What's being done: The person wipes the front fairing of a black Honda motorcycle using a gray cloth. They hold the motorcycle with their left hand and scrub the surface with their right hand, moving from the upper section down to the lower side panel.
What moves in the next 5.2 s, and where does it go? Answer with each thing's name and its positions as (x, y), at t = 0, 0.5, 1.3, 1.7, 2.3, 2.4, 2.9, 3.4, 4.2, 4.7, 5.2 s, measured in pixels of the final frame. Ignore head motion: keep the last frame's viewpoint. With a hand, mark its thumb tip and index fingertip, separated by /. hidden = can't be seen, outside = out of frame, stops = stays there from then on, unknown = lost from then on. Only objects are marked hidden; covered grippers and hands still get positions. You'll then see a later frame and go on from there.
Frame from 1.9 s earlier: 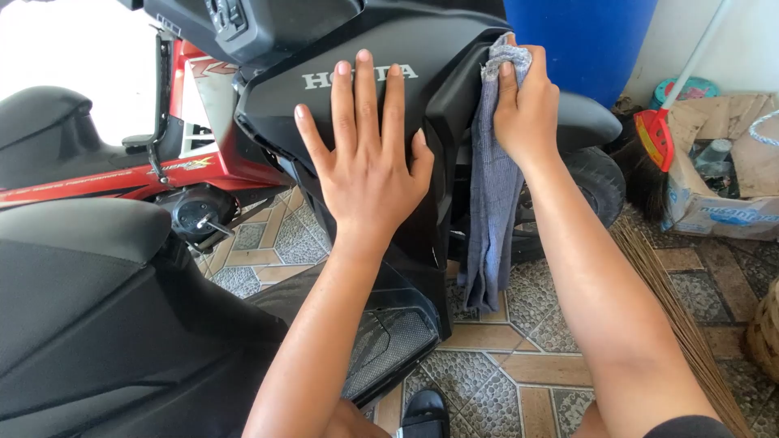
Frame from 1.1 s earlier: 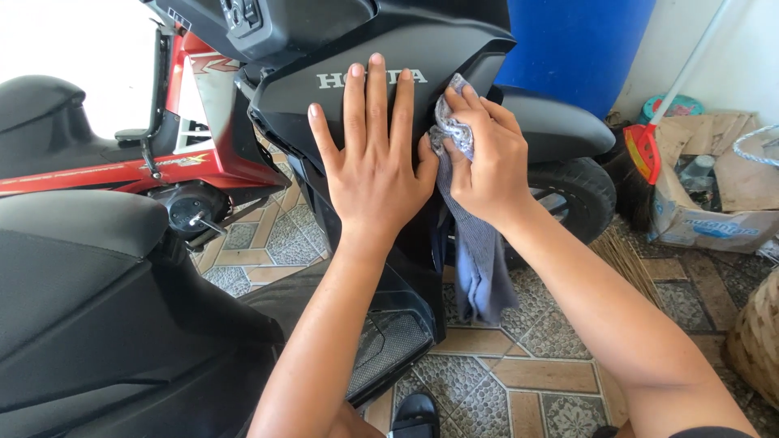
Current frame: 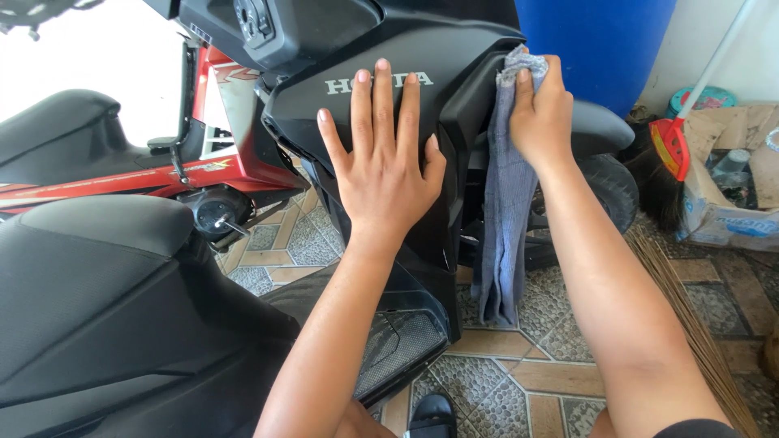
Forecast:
gray cloth: (510, 183) (506, 182) (482, 228) (520, 203) (476, 219) (477, 221) (496, 196) (504, 179) (513, 182) (509, 184) (490, 215)
left hand: (425, 137)/(410, 77) (427, 137)/(411, 78) (423, 134)/(411, 75) (425, 172)/(424, 113) (449, 188)/(433, 140) (450, 185)/(438, 140) (448, 192)/(438, 144) (448, 190)/(445, 141) (441, 188)/(445, 142) (441, 187)/(446, 141) (454, 192)/(429, 141)
right hand: (525, 67)/(522, 66) (494, 77)/(501, 66) (464, 149)/(461, 136) (534, 84)/(537, 69) (452, 137)/(451, 116) (450, 135)/(452, 115) (492, 98)/(487, 78) (508, 76)/(509, 61) (525, 67)/(528, 60) (505, 86)/(505, 62) (475, 133)/(470, 116)

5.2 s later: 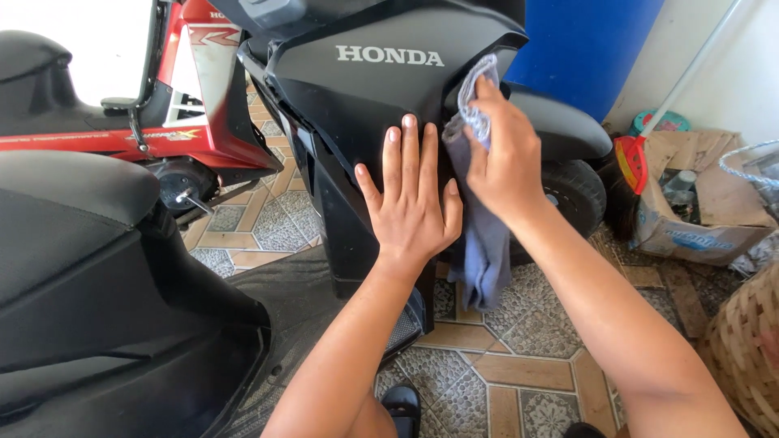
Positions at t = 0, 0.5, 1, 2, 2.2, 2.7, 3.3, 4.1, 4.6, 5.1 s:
gray cloth: (481, 207) (480, 199) (472, 206) (498, 179) (497, 179) (486, 199) (468, 235) (456, 234) (452, 255) (461, 231)
left hand: (450, 180)/(430, 126) (449, 178)/(430, 125) (450, 183)/(432, 130) (443, 178)/(440, 130) (442, 180)/(441, 129) (450, 184)/(436, 130) (445, 208)/(441, 157) (419, 211)/(419, 165) stops
right hand: (474, 123)/(472, 105) (483, 105)/(482, 87) (470, 111)/(465, 97) (535, 63)/(533, 58) (524, 66)/(523, 58) (473, 108)/(473, 89) (448, 165)/(458, 151) (443, 155)/(450, 139) (444, 203)/(447, 192) (466, 143)/(458, 136)

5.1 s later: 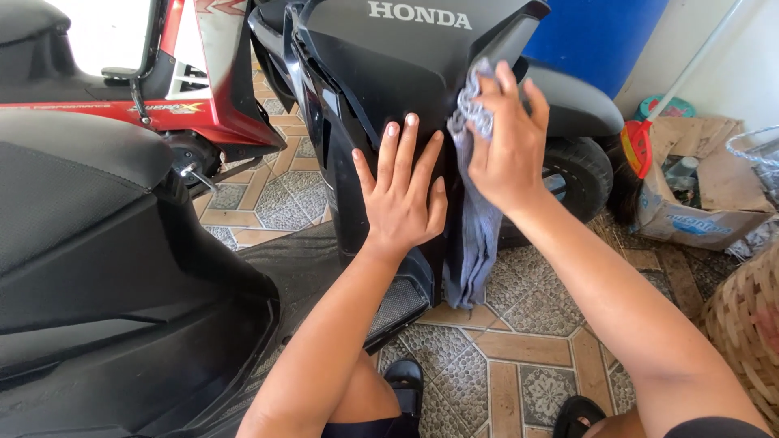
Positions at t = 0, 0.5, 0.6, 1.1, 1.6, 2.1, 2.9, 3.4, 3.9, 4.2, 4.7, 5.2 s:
gray cloth: (476, 202) (468, 200) (466, 204) (474, 215) (464, 204) (466, 233) (466, 239) (462, 250) (452, 239) (443, 240) (438, 235) (441, 231)
left hand: (439, 177)/(439, 132) (441, 178)/(439, 133) (440, 178)/(438, 134) (440, 175)/(442, 133) (438, 176)/(443, 136) (437, 172)/(442, 132) (459, 192)/(442, 141) (482, 204)/(454, 147) (424, 182)/(445, 156) (414, 172)/(435, 161) (411, 169)/(430, 167) (402, 165)/(410, 144)
right hand: (484, 113)/(477, 106) (469, 129)/(470, 124) (469, 148)/(469, 144) (466, 139)/(472, 134) (461, 125)/(467, 115) (457, 175)/(465, 166) (473, 168)/(477, 148) (480, 198)/(442, 163) (454, 187)/(452, 162) (446, 178)/(454, 171) (428, 204)/(465, 155) (392, 184)/(464, 144)

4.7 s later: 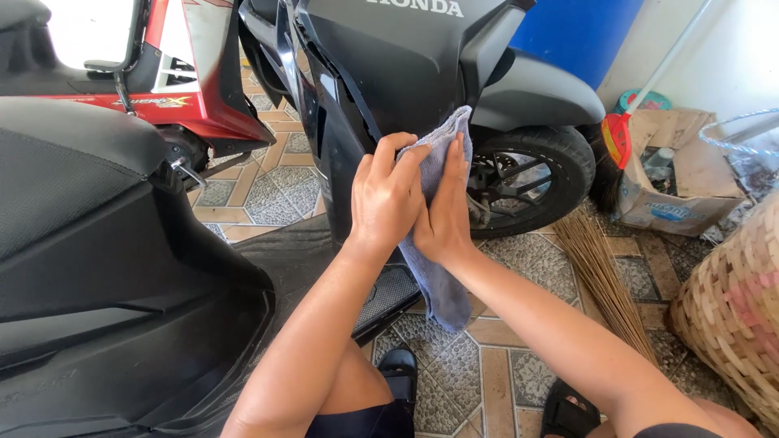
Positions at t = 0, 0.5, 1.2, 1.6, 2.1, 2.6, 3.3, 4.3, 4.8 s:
gray cloth: (433, 219) (436, 214) (431, 206) (438, 177) (439, 195) (457, 189) (470, 166) (484, 149) (472, 182)
left hand: (406, 154)/(425, 153) (398, 150)/(406, 129) (393, 148)/(402, 125) (405, 154)/(404, 120) (420, 162)/(421, 121) (450, 160)/(449, 115) (456, 154)/(459, 112) (462, 143)/(468, 99) (444, 169)/(478, 104)
right hand: (422, 190)/(457, 141) (387, 171)/(456, 131) (433, 142)/(462, 109) (446, 116)/(464, 75) (451, 167)/(468, 136) (478, 106)/(498, 75) (493, 91)/(491, 74) (508, 60)/(501, 48) (468, 131)/(497, 85)

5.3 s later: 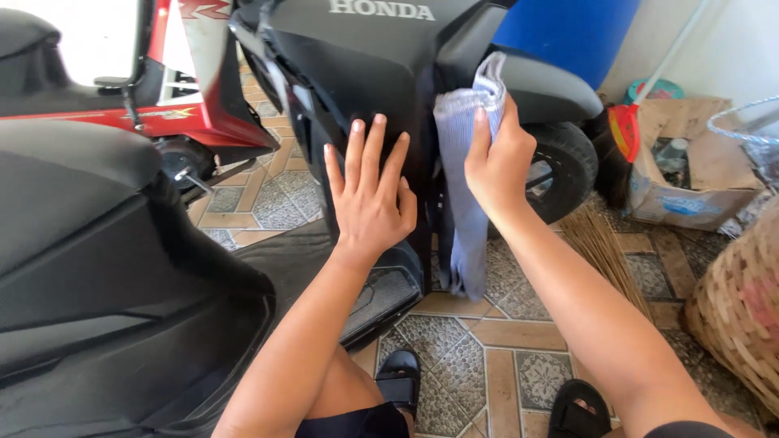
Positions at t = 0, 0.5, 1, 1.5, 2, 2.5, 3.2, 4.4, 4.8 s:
gray cloth: (466, 183) (444, 190) (437, 207) (415, 195) (445, 195) (395, 194) (414, 192) (422, 222) (438, 215)
left hand: (396, 177)/(409, 134) (412, 177)/(410, 131) (386, 178)/(378, 132) (373, 187)/(366, 143) (374, 185)/(371, 143) (369, 191)/(366, 140) (411, 204)/(410, 192) (407, 199)/(414, 190) (405, 204)/(405, 190)
right hand: (480, 112)/(490, 88) (436, 173)/(445, 141) (438, 127)/(442, 103) (415, 165)/(437, 124) (489, 146)/(481, 116) (405, 193)/(407, 125) (427, 196)/(426, 131) (441, 150)/(442, 138) (483, 131)/(483, 127)

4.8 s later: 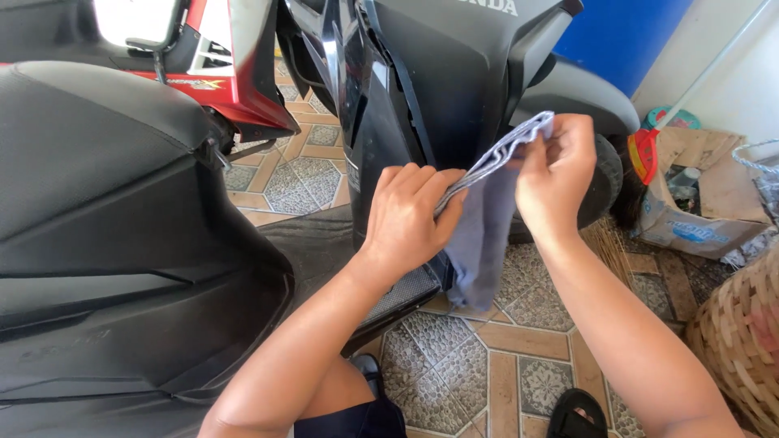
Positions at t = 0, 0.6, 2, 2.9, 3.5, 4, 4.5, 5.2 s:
gray cloth: (487, 209) (456, 186) (464, 171) (467, 100) (503, 98) (518, 119) (531, 111) (537, 127)
left hand: (459, 194)/(462, 181) (426, 190)/(425, 174) (398, 164)/(394, 139) (378, 106)/(356, 63) (473, 30)/outside (487, 40)/outside (495, 33)/outside (489, 33)/outside
right hand: (538, 131)/(539, 128) (469, 146)/(489, 145) (427, 153)/(436, 125) outside outside outside outside outside/(570, 10)

